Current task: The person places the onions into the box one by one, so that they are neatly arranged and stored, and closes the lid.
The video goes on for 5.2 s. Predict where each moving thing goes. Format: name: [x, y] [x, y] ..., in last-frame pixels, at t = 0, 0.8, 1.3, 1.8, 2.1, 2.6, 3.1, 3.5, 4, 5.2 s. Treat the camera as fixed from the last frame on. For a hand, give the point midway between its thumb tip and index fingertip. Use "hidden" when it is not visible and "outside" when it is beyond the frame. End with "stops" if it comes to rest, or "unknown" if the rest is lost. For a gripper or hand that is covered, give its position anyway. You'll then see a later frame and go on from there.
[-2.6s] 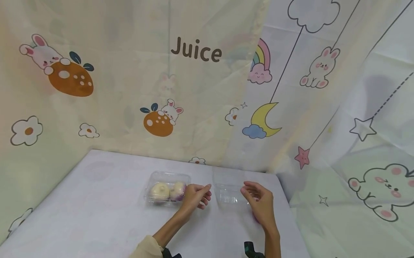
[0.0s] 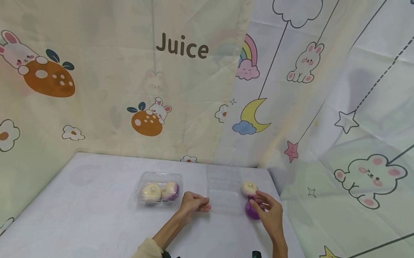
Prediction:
right hand: [255, 198] [258, 201] [259, 204] stops

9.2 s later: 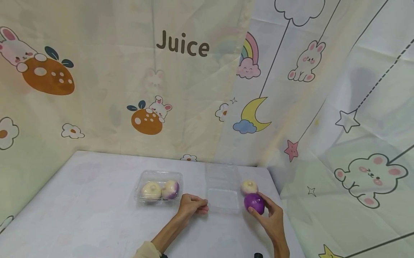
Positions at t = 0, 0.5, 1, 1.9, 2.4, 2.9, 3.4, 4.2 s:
purple onion: [254, 204] [251, 202] [245, 198] [233, 196] [230, 196] [227, 195] [223, 195] [218, 194]
right hand: [255, 201] [252, 199] [246, 195] [233, 194] [230, 194] [226, 193] [223, 193] [217, 193]

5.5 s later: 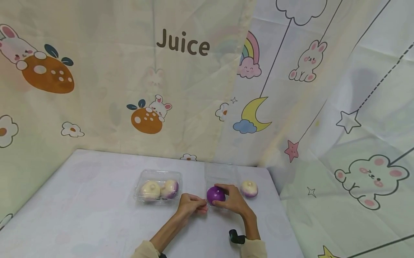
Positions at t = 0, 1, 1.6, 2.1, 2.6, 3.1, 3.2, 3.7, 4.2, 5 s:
right hand: [214, 195] [214, 195] [215, 195] [217, 195] [221, 192] [227, 188] [229, 187] [237, 184] [244, 183] [251, 184]

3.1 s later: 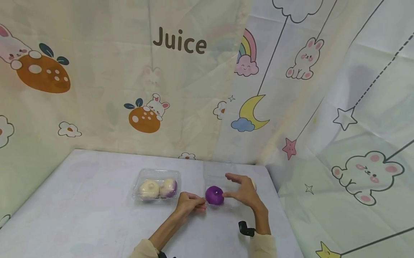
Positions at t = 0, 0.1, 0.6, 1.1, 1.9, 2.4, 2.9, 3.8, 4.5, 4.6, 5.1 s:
right hand: [225, 186] [227, 185] [235, 182] [242, 181] [249, 182] [251, 183] [252, 185] stops

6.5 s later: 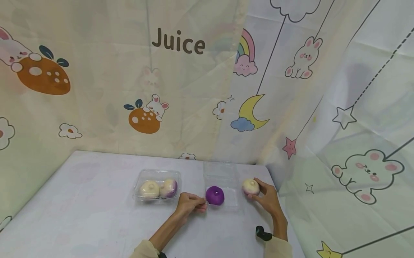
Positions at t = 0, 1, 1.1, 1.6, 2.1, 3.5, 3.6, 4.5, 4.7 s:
cream onion with a purple base: [251, 188] [252, 189] [252, 189] [252, 188] [251, 189] [245, 190] [244, 190] [240, 191] [238, 191]
right hand: [254, 187] [255, 188] [255, 189] [255, 189] [254, 190] [246, 191] [246, 191] [241, 192] [240, 192]

